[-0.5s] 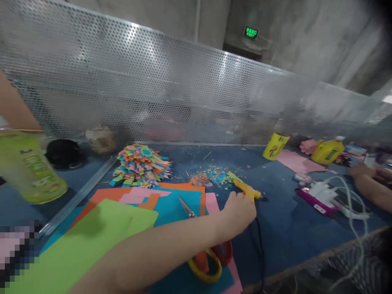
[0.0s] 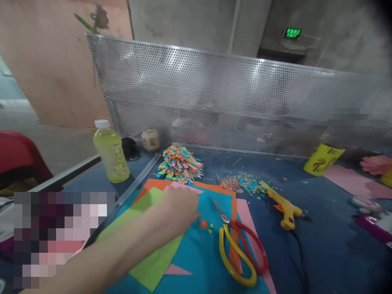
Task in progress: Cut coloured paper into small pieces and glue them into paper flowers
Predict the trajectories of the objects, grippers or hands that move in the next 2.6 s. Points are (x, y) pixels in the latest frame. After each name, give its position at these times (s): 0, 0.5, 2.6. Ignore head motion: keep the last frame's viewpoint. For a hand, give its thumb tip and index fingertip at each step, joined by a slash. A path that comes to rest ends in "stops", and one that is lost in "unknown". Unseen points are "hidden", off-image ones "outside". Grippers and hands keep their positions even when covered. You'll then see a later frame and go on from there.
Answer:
scissors with yellow and red handles: (227, 222) (227, 222) (238, 238)
large green paper sheet: (147, 241) (147, 241) (172, 232)
left hand: (198, 213)/(192, 209) (167, 246)/(172, 221) (185, 207)/(189, 209)

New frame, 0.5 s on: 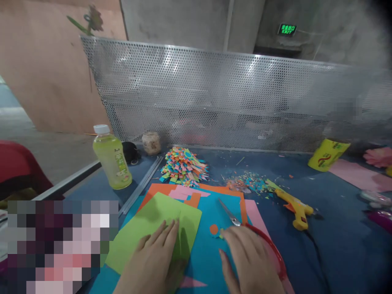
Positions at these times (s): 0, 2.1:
scissors with yellow and red handles: (238, 224) (248, 240)
large green paper sheet: (156, 237) (182, 241)
left hand: (175, 254)/(179, 227) (195, 212)/(198, 215)
right hand: (223, 258)/(221, 238) (268, 265)/(258, 238)

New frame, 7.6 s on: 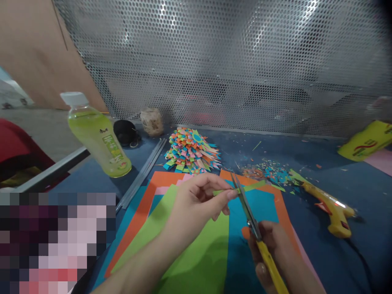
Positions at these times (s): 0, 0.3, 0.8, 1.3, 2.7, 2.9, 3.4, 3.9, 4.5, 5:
scissors with yellow and red handles: hidden hidden (279, 227) (298, 222) (261, 219) stops
narrow green paper strip: (239, 189) (224, 192) hidden hidden hidden hidden hidden hidden hidden hidden
left hand: (238, 192)/(228, 192) (237, 193)/(231, 194) (212, 196)/(215, 199) (209, 197)/(214, 200) (219, 208)/(216, 201) (221, 207)/(218, 201) (221, 203)/(219, 199) (226, 201)/(226, 193) (222, 221)/(227, 215) (216, 211)/(220, 202)

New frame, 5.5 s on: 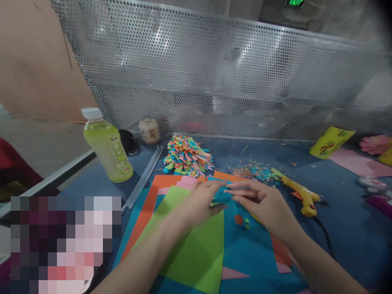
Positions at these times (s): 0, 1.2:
small blue paper piece: (222, 196) (218, 175)
left hand: (224, 206)/(228, 190) (215, 185)/(214, 188)

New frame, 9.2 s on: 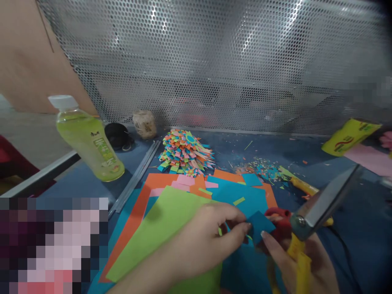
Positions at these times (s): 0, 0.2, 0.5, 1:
left hand: (249, 225)/(247, 244) (248, 223)/(246, 245) (256, 230)/(252, 253) (256, 229)/(250, 245)

